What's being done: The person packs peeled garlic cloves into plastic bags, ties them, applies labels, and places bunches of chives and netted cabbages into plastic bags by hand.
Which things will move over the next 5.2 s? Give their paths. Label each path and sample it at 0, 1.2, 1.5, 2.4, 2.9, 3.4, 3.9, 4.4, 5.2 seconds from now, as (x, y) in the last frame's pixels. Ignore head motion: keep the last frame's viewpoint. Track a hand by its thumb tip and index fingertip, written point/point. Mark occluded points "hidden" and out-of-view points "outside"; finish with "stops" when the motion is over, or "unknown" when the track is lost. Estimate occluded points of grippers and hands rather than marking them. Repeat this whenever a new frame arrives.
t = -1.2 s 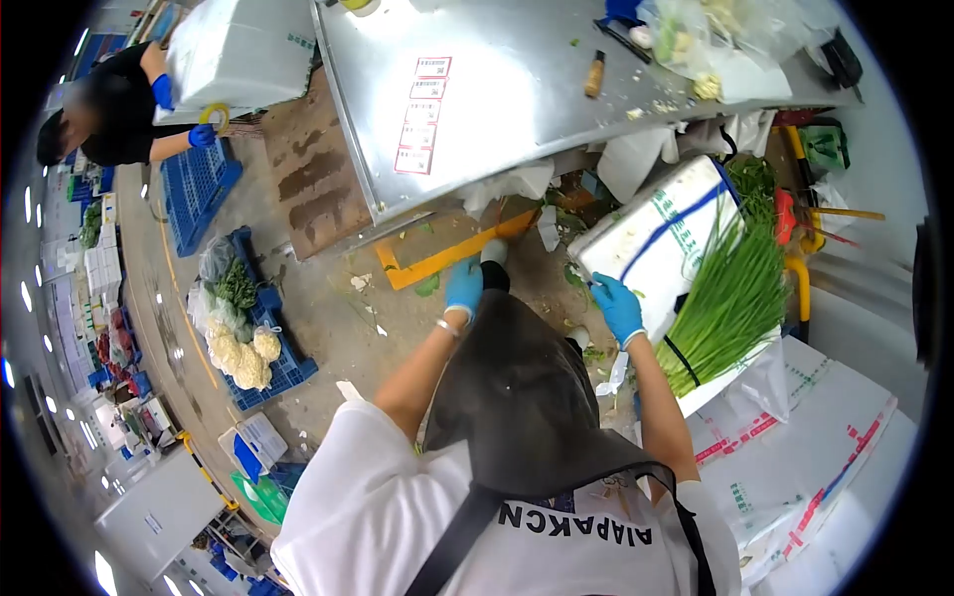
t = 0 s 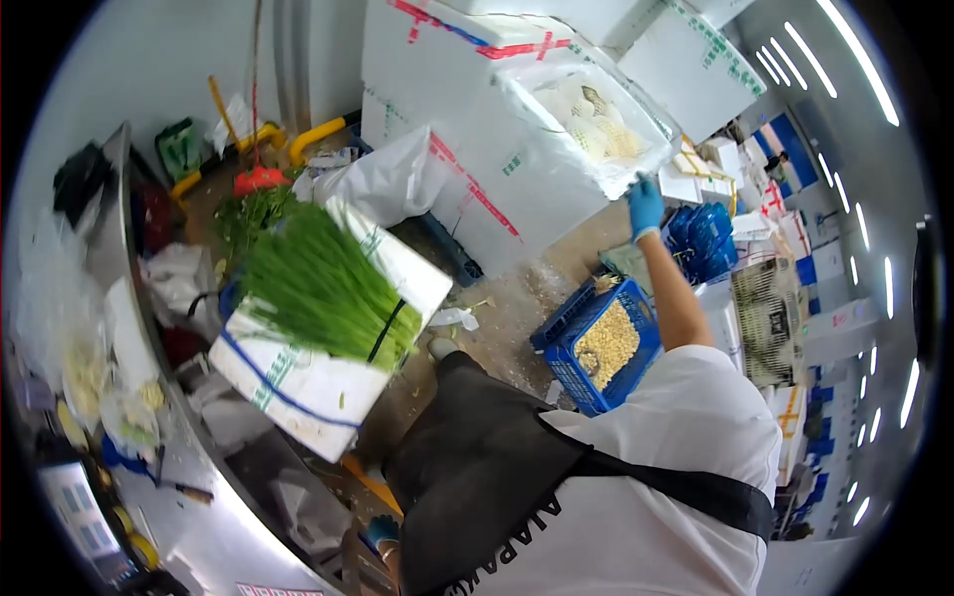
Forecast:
cabbage in white foam net: (590, 119) (636, 101) (629, 99) outside outside outside outside stops
small wooden-handled knife: (188, 490) (188, 490) (188, 490) (188, 490) (188, 490) outside outside stops
left hand: (394, 520)/(389, 517) (438, 369)/(428, 365) (484, 354)/(472, 335) outside outside outside outside (276, 541)/(248, 540) (285, 545)/(253, 549)
right hand: (628, 186)/(630, 172) (653, 111)/(645, 104) (655, 135)/(644, 111) (444, 566)/(421, 585) (205, 515)/(186, 482) outside outside (244, 450)/(250, 448) (357, 533)/(359, 517)

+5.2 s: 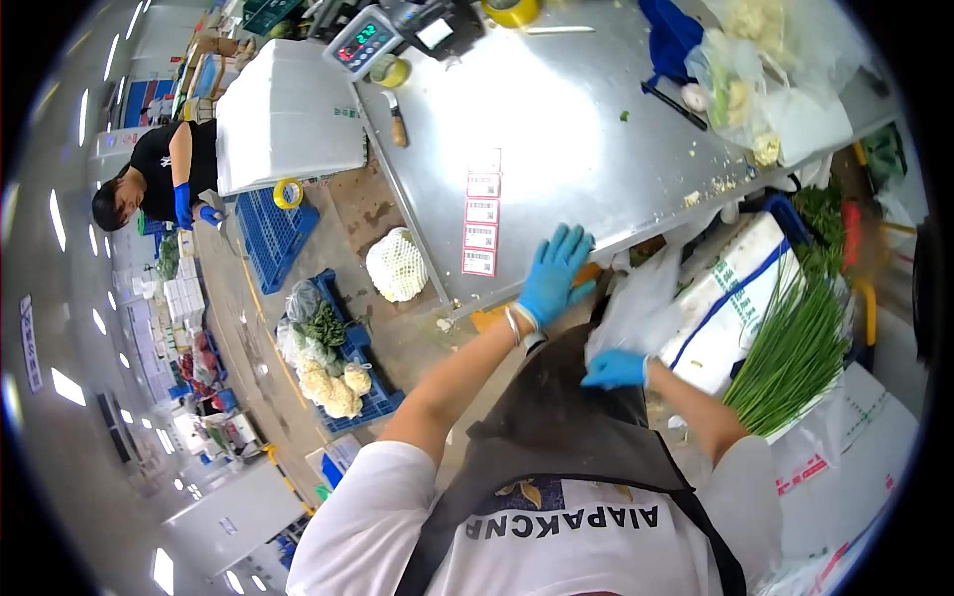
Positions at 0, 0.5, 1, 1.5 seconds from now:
translucent plastic bag: (639, 307) (455, 386) (390, 386) (390, 429)
left hand: (590, 288)/(589, 240) (443, 395)/(446, 387) (389, 431)/(389, 435) (379, 434)/(379, 420)
right hand: (586, 377)/(601, 381) (454, 422)/(462, 418) (412, 373)/(404, 365) (388, 433)/(392, 426)

